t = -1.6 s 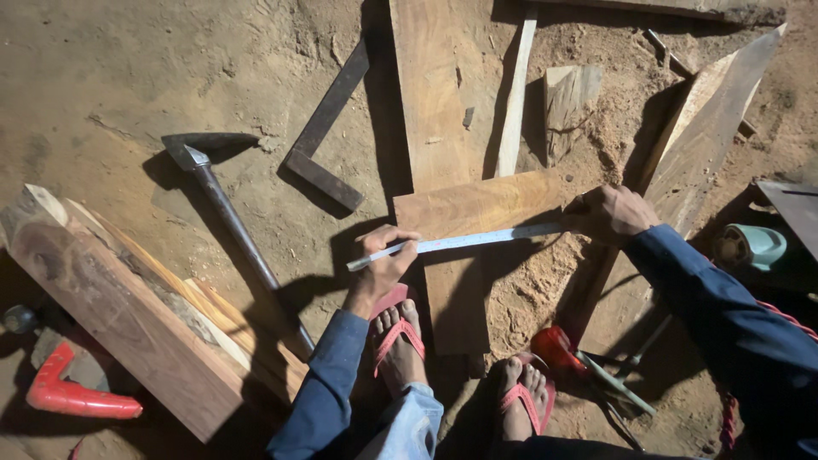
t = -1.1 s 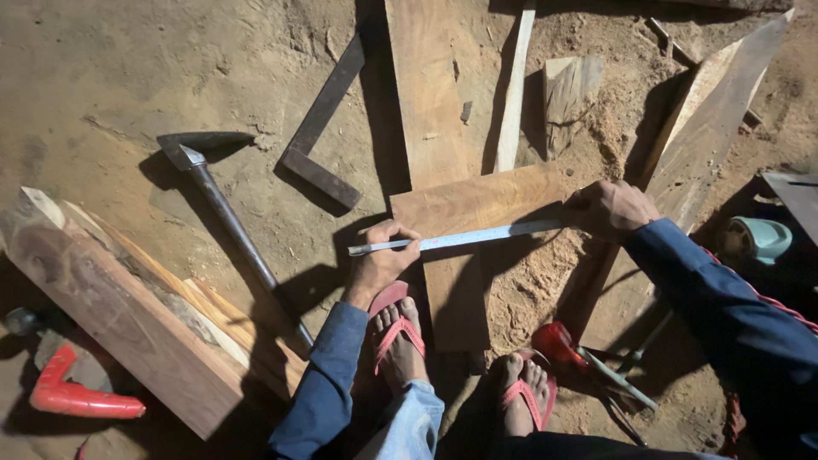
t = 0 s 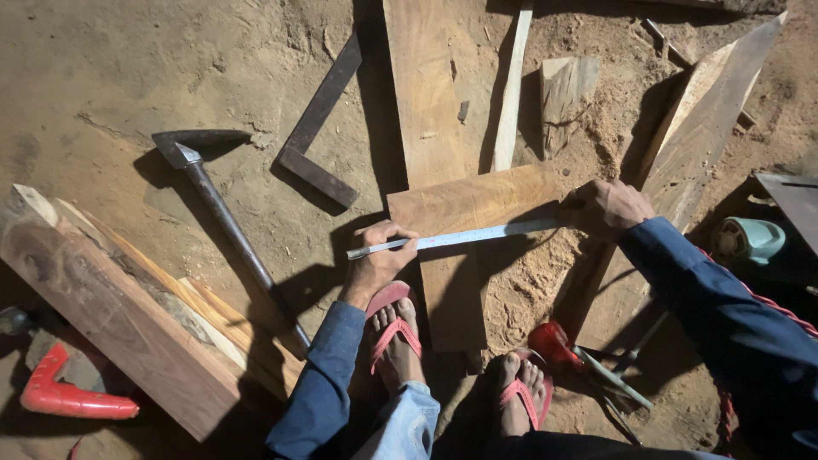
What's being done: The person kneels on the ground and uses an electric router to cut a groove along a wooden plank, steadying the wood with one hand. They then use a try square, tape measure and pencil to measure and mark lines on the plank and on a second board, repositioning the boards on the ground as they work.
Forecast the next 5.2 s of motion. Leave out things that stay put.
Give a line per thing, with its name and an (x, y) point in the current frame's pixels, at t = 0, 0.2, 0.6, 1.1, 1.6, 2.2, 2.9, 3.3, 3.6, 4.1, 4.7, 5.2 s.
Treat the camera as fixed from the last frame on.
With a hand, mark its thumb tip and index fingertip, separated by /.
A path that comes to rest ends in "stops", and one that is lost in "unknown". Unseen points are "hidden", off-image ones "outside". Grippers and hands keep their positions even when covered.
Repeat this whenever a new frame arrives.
silver pencil: (380, 247) (378, 248) (377, 247) (364, 250) (374, 276) (372, 273) (357, 267) (358, 268) (357, 268) (396, 254) (388, 253) (388, 257)
blue tape measure: (579, 212) (578, 213) (576, 213) (577, 213) (578, 211) (580, 209) (592, 205) (590, 204) (591, 204) (593, 198) (585, 198) (585, 199)
left hand: (413, 242)/(411, 237) (412, 240)/(410, 235) (411, 241)/(410, 236) (406, 234)/(406, 230) (400, 244)/(394, 236) (402, 244)/(391, 236) (399, 245)/(389, 235) (398, 245)/(389, 237) (397, 244)/(389, 237) (422, 227)/(417, 222) stops
right hand: (562, 210)/(583, 196) (560, 210)/(576, 199) (555, 216)/(571, 202) (558, 218)/(569, 208) (562, 216)/(565, 205) (585, 207)/(579, 178) (604, 187)/(587, 177) (577, 207)/(576, 199) (585, 207)/(582, 202) (579, 203)/(582, 198) (575, 199)/(575, 195) (572, 199)/(574, 196)

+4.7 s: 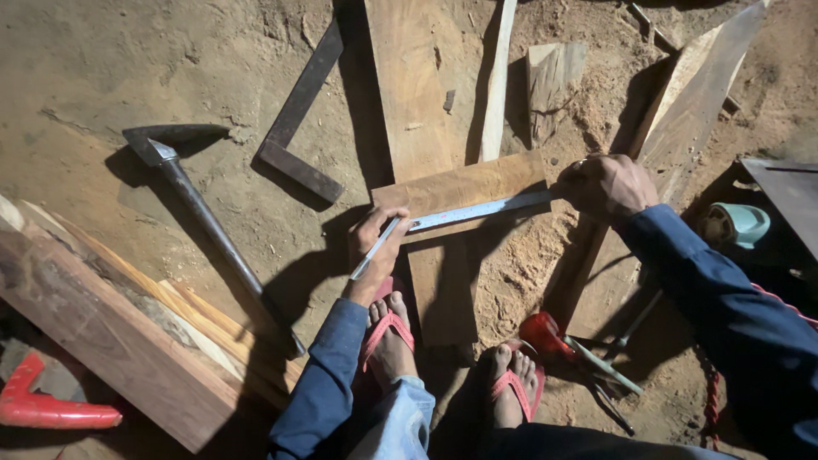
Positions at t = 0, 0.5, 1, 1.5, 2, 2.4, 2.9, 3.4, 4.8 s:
silver pencil: (376, 248) (375, 252) (375, 252) (369, 257) (366, 250) (442, 222) (449, 214) stops
blue tape measure: (573, 187) (572, 188) (572, 189) (556, 191) (548, 190) stops
left hand: (406, 219)/(402, 213) (405, 221)/(402, 216) (407, 223)/(402, 218) (404, 225)/(400, 220) (403, 222)/(399, 214) (485, 207)/(486, 199) stops
right hand: (562, 188)/(562, 184) (559, 188)/(561, 185) (555, 190)/(561, 183) (546, 195)/(550, 174) (534, 202)/(523, 153) stops

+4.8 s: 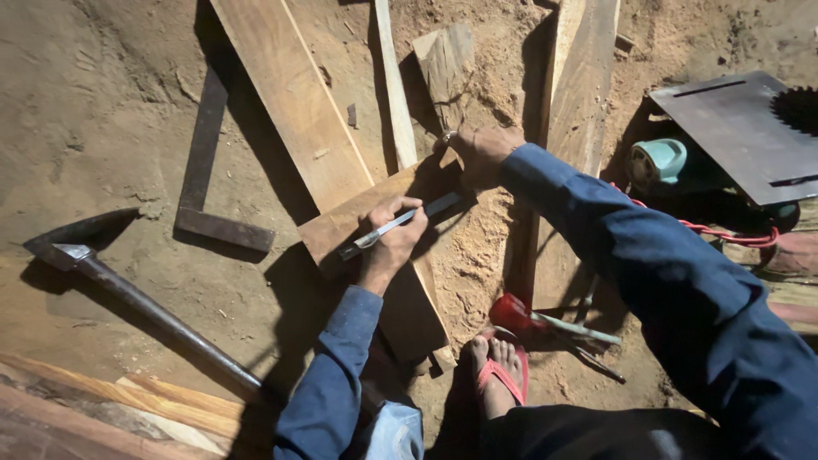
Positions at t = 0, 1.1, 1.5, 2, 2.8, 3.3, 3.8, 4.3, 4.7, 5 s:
silver pencil: (387, 227) (304, 313) (334, 317) (329, 316) (318, 321) (316, 319) (358, 259) (356, 244) stops
blue tape measure: (473, 176) (447, 198) (457, 194) (536, 159) (521, 164) stops
left hand: (422, 209)/(417, 203) (322, 262)/(308, 258) (342, 268)/(339, 262) (337, 268)/(333, 262) (322, 271)/(318, 265) (340, 274)/(319, 260) (398, 226)/(399, 217) stops
right hand: (465, 188)/(440, 148) (435, 207)/(415, 169) (437, 205)/(434, 165) (523, 169)/(531, 159) (509, 173)/(513, 169) (507, 176)/(512, 169) (502, 177)/(513, 165) (504, 178)/(514, 172) stops

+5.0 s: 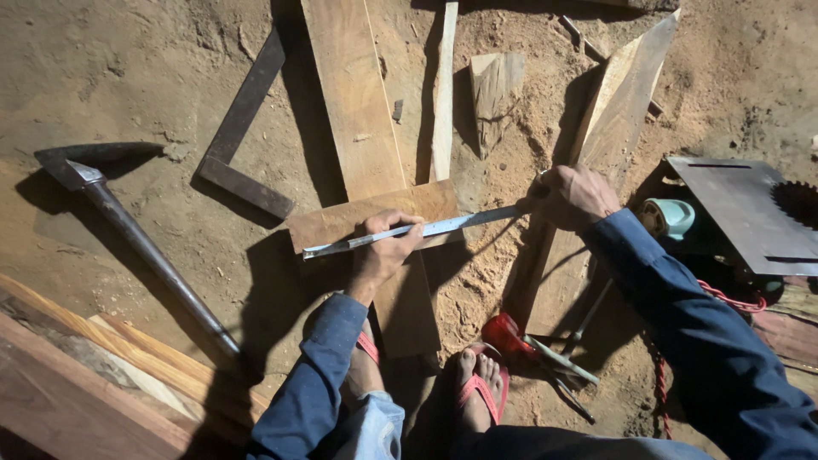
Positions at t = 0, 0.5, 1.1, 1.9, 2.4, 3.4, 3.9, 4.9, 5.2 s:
silver pencil: (382, 235) (383, 235) (382, 237) (257, 307) (282, 306) (289, 321) stops
blue tape measure: (541, 197) (540, 196) (539, 197) (534, 223) (523, 201) (530, 225) (514, 206) (545, 206) (545, 206)
dark metal try square: (234, 121) (234, 121) (234, 121) (234, 121) (234, 121) (232, 125) (207, 129) (415, 225) (414, 226)
left hand: (420, 227)/(420, 223) (420, 226)/(419, 222) (419, 227)/(416, 224) (289, 285)/(296, 312) (306, 297)/(294, 307) (262, 165)/(220, 187) (232, 181)/(203, 196) (386, 194)/(369, 169) (382, 193)/(365, 171)
right hand: (523, 205)/(537, 204) (523, 206)/(534, 202) (522, 207)/(533, 201) (523, 223)/(527, 221) (513, 196)/(522, 202) (508, 235)/(504, 198) (503, 207)/(486, 172) (437, 188)/(424, 183) (437, 189)/(425, 181)

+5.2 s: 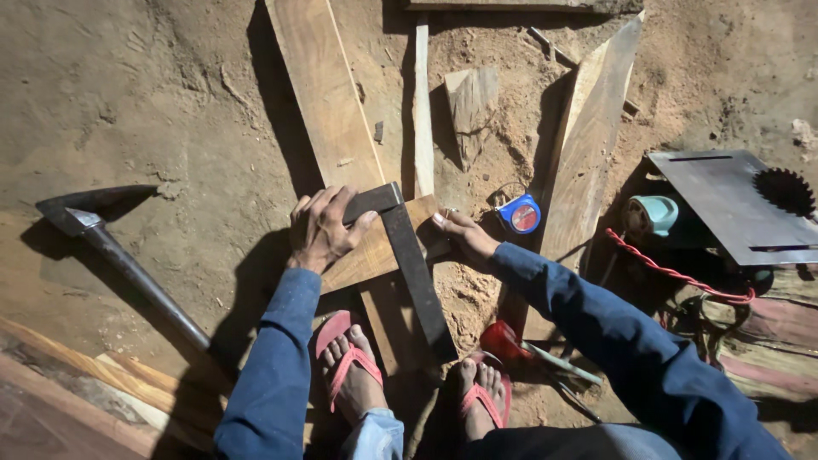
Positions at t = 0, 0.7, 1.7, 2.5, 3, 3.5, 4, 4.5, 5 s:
short wooden board: (372, 247) (373, 245) (380, 232) (374, 213) (370, 215) (369, 215) (369, 218) (361, 219) (362, 220)
dark metal try square: (404, 243) (404, 243) (406, 234) (401, 209) (401, 210) (400, 210) (399, 208) (391, 201) (390, 195)
teal electric circular saw: (713, 212) (713, 212) (739, 218) (565, 248) (514, 263) (503, 261) (500, 244) (486, 209) (474, 183)
left hand: (371, 214)/(354, 194) (365, 286)/(386, 215) (360, 271)/(383, 201) (359, 256)/(385, 183) (359, 255)/(382, 182) (361, 257)/(383, 185) (357, 256)/(381, 185) (351, 256)/(380, 186) (341, 246)/(378, 186)
right hand: (423, 206)/(413, 198) (439, 220)/(430, 210) (791, 232)/(758, 223) (603, 273)/(622, 220) (523, 309)/(545, 260) (518, 321)/(533, 266) (502, 286)/(518, 253) (495, 270)/(501, 221) (485, 242)/(495, 191)

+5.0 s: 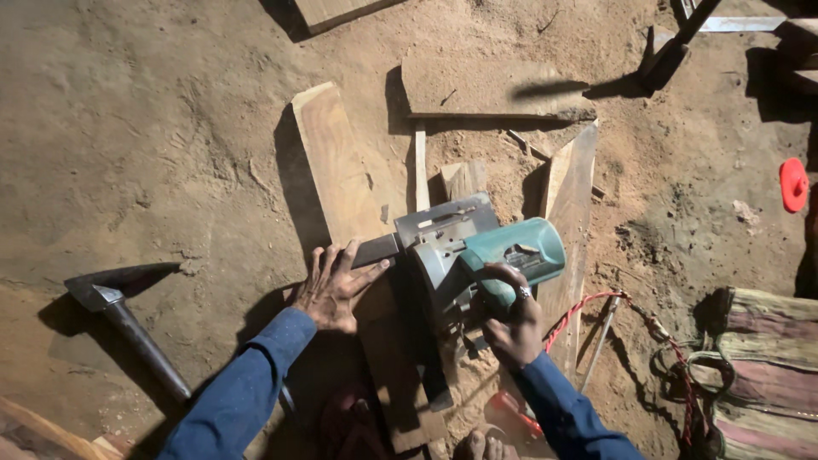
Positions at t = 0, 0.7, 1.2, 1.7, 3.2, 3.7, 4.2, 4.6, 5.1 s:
blue tape measure: (525, 288) (525, 288) (525, 288) (525, 288) (509, 299) (502, 334) (443, 395) (434, 386) (438, 401)
short wooden board: (371, 294) (360, 277) (363, 295) (370, 291) (375, 286) (392, 295) (383, 301) stops
dark metal try square: (396, 271) (402, 300) (393, 284) (400, 292) (303, 188) stops
teal electric circular saw: (477, 262) (458, 199) (626, 209) (714, 282) (694, 289) stops
left hand: (349, 319)/(386, 263) (341, 282)/(348, 260) (355, 328)/(389, 262) (358, 325)/(383, 261) (375, 338)/(367, 275) (386, 345)/(382, 287) (436, 390)/(431, 370) (403, 382)/(420, 371) (419, 391)/(420, 378)
right hand: (487, 312)/(492, 267) (465, 218)/(478, 178) (660, 199)/(651, 192) (748, 305)/(740, 301) (510, 302)/(493, 276) (494, 302)/(472, 304) (453, 414)/(429, 373) (437, 411)/(435, 358) (448, 390)/(425, 376)

